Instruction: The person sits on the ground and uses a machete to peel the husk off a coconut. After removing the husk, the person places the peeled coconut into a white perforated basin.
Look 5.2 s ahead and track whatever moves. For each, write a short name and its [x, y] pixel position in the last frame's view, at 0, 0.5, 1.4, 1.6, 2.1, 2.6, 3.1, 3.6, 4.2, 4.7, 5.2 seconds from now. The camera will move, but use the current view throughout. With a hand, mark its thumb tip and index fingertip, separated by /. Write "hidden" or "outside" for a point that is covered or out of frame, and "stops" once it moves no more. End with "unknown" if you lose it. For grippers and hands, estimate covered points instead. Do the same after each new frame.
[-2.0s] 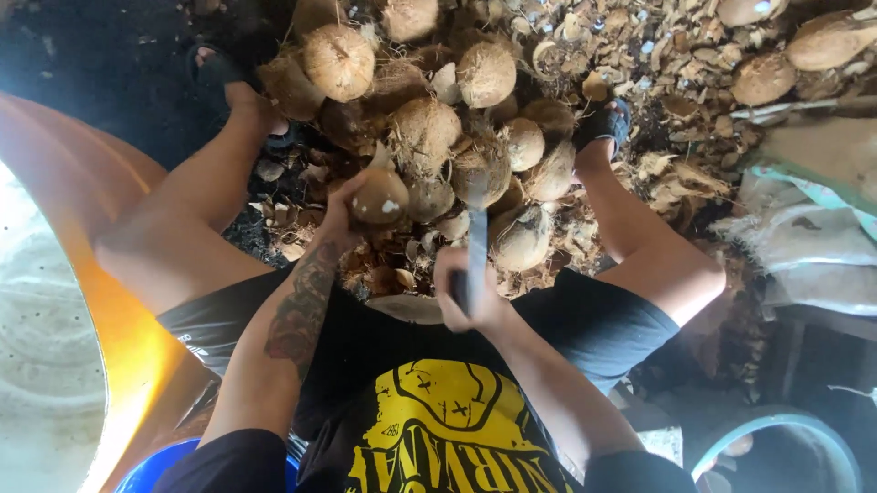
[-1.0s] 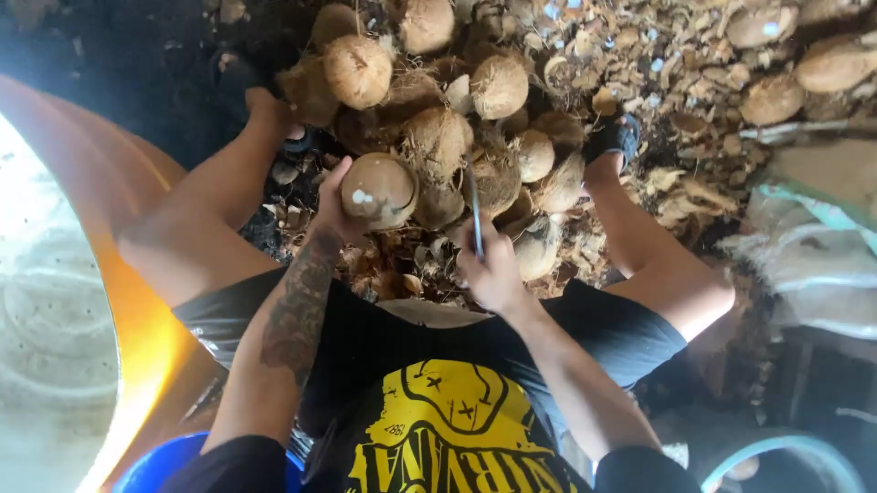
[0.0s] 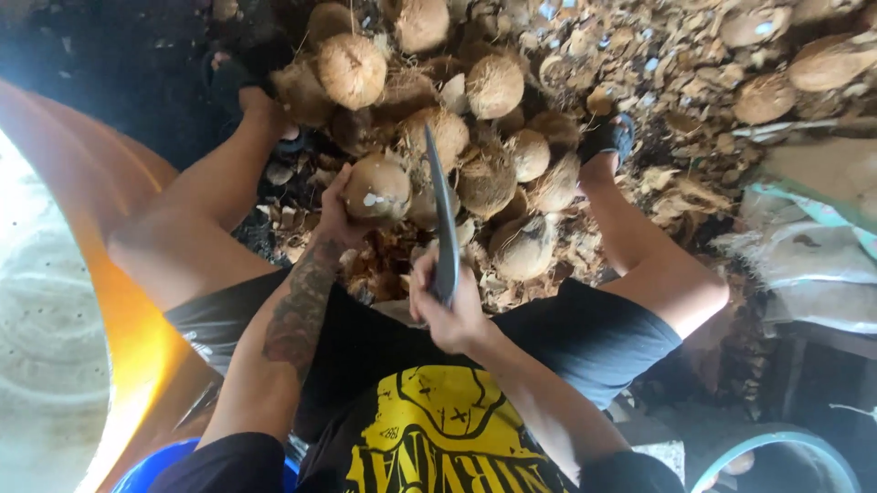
curved machete: [444, 219] [451, 222] [422, 219] [455, 235] [458, 247] [422, 219] [441, 236] [452, 220] [426, 224] [457, 223] [438, 223]
left hand: [346, 161]/[381, 170] [364, 168]/[395, 178] [351, 163]/[377, 172] [339, 160]/[380, 160] [346, 159]/[379, 166] [355, 168]/[385, 178] [358, 164]/[385, 175] [337, 166]/[379, 164] [354, 166]/[383, 168] [353, 157]/[388, 159] [369, 158]/[391, 168]
right hand: [415, 286]/[415, 280] [444, 262]/[437, 261] [427, 264]/[426, 249] [443, 263]/[440, 259] [441, 269]/[444, 267] [442, 271]/[435, 259] [442, 284]/[442, 261] [437, 258]/[435, 244] [434, 273]/[426, 260] [439, 250]/[443, 237] [441, 268]/[433, 260]

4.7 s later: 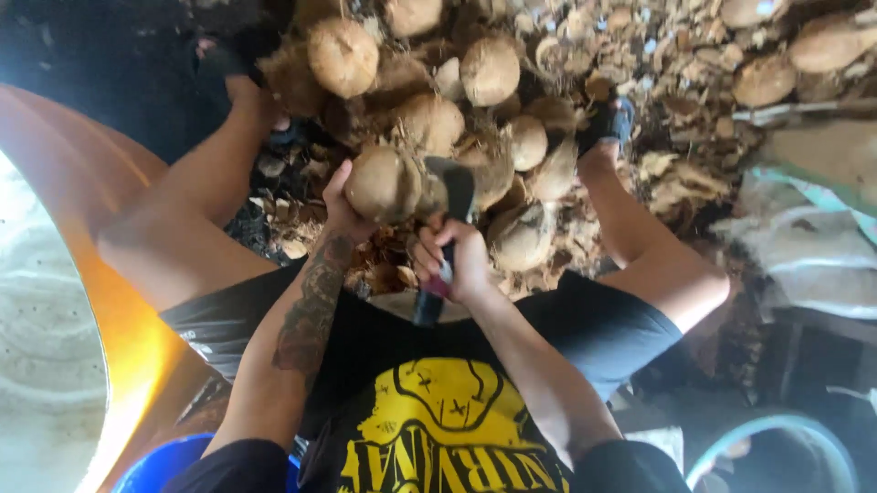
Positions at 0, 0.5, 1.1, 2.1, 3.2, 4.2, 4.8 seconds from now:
smooth brown coconut: [382, 185] [385, 188] [381, 183] [376, 185] [363, 178] [358, 163] [386, 199]
curved machete: [454, 215] [435, 215] [481, 207] [429, 248] [460, 212] [477, 203] [448, 209]
left hand: [346, 151]/[382, 152] [362, 151]/[385, 161] [345, 145]/[381, 152] [340, 153]/[367, 156] [312, 156]/[358, 149] [316, 143]/[352, 140] [373, 162]/[385, 170]
right hand: [436, 243]/[439, 230] [439, 261]/[431, 253] [446, 256]/[449, 242] [419, 264]/[425, 245] [433, 248]/[435, 232] [430, 275]/[440, 268] [435, 257]/[428, 251]

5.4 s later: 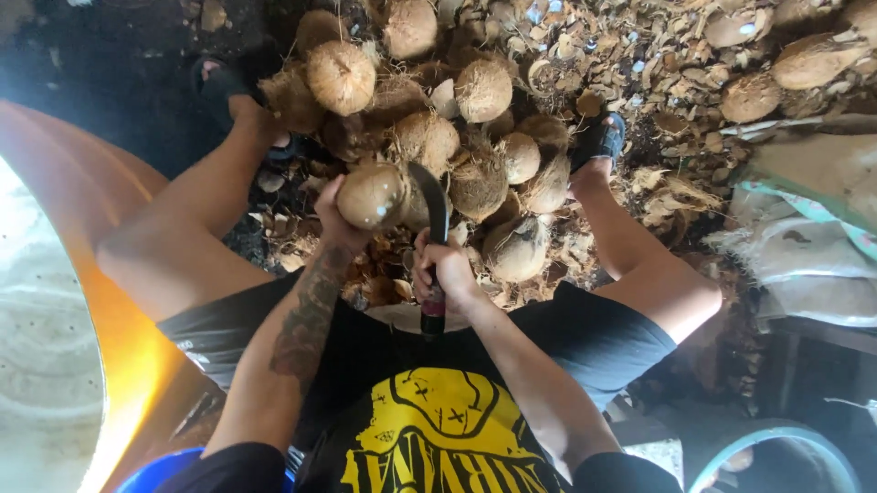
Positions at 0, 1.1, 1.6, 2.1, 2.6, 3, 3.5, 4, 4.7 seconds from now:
smooth brown coconut: [373, 197] [373, 198] [371, 195] [378, 199] [377, 196] [380, 201] [384, 213] stops
curved machete: [437, 226] [426, 257] [414, 229] [418, 240] [435, 254] [435, 264] [468, 238] [439, 235] [415, 240]
left hand: [340, 175]/[365, 172] [341, 176]/[363, 177] [345, 174]/[364, 175] [350, 168]/[376, 166] [352, 169]/[375, 172] [360, 170]/[378, 176] [374, 185]/[385, 189] [373, 183]/[386, 188] [379, 202]/[384, 188]
right hand: [419, 264]/[421, 257] [416, 272]/[424, 253] [432, 262]/[427, 261] [427, 302]/[415, 295] [421, 276]/[426, 260] [435, 289]/[427, 277] [456, 278]/[449, 266] [451, 281]/[441, 278] [450, 286]/[440, 268]

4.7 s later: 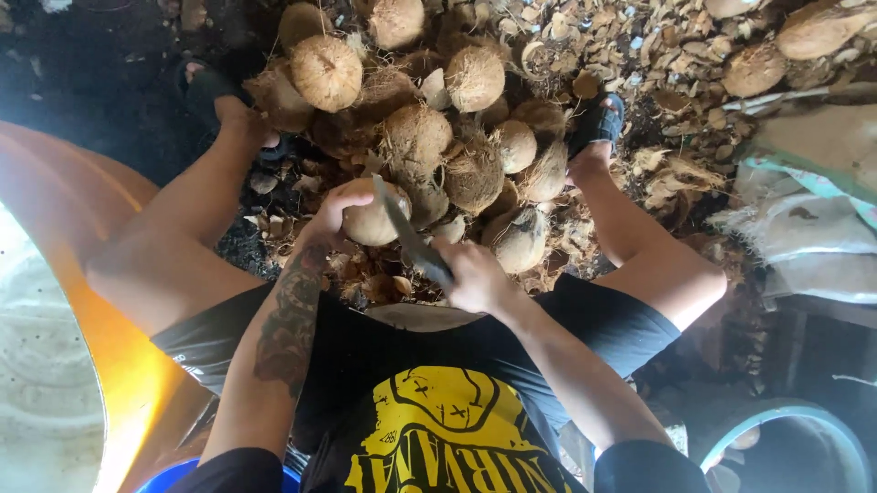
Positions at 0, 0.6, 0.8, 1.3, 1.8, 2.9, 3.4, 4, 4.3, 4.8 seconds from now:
smooth brown coconut: [374, 212] [370, 211] [353, 189] [372, 209] [367, 199] [370, 199] [371, 197] [373, 194] [377, 198] [372, 190]
curved machete: [408, 236] [451, 256] [420, 219] [444, 230] [433, 232] [422, 233] [468, 261] [465, 225] [416, 229] [462, 244]
left hand: [371, 197]/[376, 182] [356, 213]/[379, 175] [314, 176]/[355, 153] [379, 186]/[373, 166] [375, 189]/[366, 157] [374, 183]/[368, 156] [348, 175]/[370, 167] [344, 162]/[373, 169] stops
right hand: [446, 280]/[435, 262] [446, 283]/[444, 271] [436, 280]/[432, 253] [447, 267]/[442, 255] [436, 263]/[429, 260] [431, 284]/[422, 273] [427, 338]/[439, 345] [443, 267]/[437, 267] [421, 272]/[417, 262] [415, 279]/[415, 283]

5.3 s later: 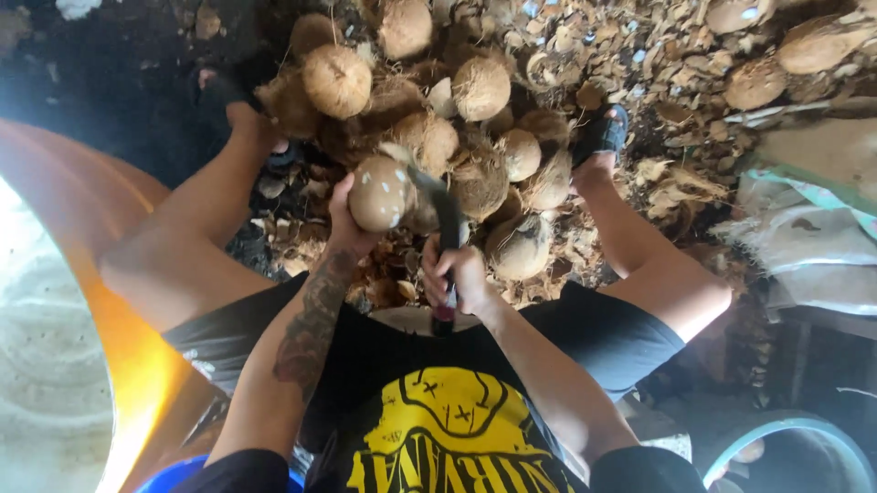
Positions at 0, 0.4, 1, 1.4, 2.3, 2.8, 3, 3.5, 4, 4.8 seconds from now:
smooth brown coconut: [381, 194] [374, 207] [374, 196] [375, 194] [362, 192] [371, 189] [367, 190] [376, 198] [372, 197] [382, 203]
curved machete: [447, 226] [482, 220] [410, 225] [434, 216] [441, 226] [438, 246] [441, 206] [423, 232] [411, 223] [434, 217]
left hand: [348, 168]/[372, 170] [346, 166]/[378, 174] [341, 164]/[366, 170] [340, 173]/[368, 171] [312, 174]/[357, 156] [333, 164]/[364, 167] [325, 164]/[361, 163] [338, 168]/[371, 171] [339, 170]/[372, 175] [346, 168]/[386, 171]
right hand: [435, 272]/[436, 265] [486, 256]/[447, 257] [417, 242]/[410, 279] [449, 271]/[408, 279] [458, 208]/[427, 248] [432, 232]/[425, 259] [440, 243]/[433, 255] [423, 230]/[418, 249] [424, 267]/[419, 258] [420, 224]/[425, 238]

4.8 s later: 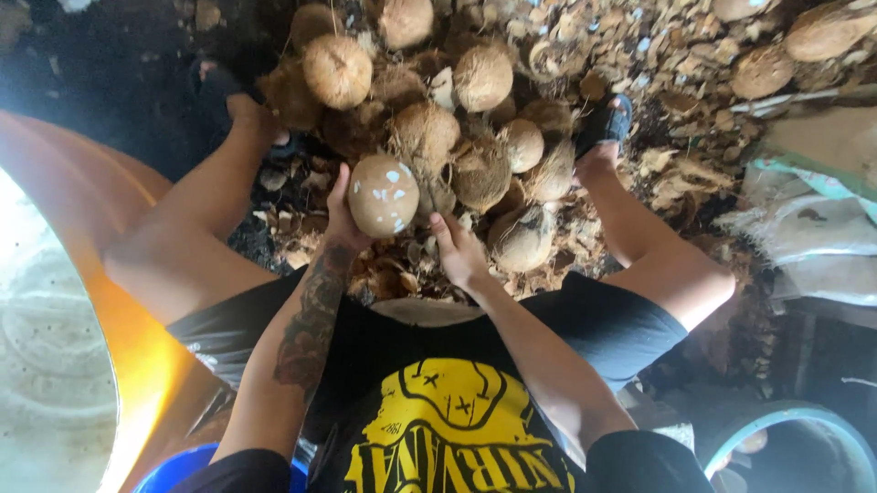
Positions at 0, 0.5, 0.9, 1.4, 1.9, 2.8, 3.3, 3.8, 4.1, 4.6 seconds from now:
smooth brown coconut: [382, 196] [390, 203] [390, 209] [398, 222] [398, 214] [399, 213] [396, 207] [416, 217] stops
curved machete: [434, 210] [433, 209] [431, 209] [421, 211] [430, 206] [422, 205] [407, 205] [467, 195] [493, 198] [446, 199]
left hand: [346, 160]/[386, 164] [353, 162]/[393, 174] [371, 181]/[398, 181] [387, 199]/[409, 194] [386, 195]/[405, 181] [421, 250]/[412, 194] [423, 233]/[407, 184] [434, 252]/[419, 184] [428, 249]/[407, 180] [434, 250]/[408, 179]
right hand: [421, 216]/[426, 231] [433, 237]/[437, 193] [420, 220]/[429, 195] [416, 227]/[429, 203] [427, 221]/[429, 195] [421, 237]/[425, 207] [403, 231]/[413, 196] [447, 196]/[457, 211] [476, 199]/[485, 174] [441, 189]/[446, 207]

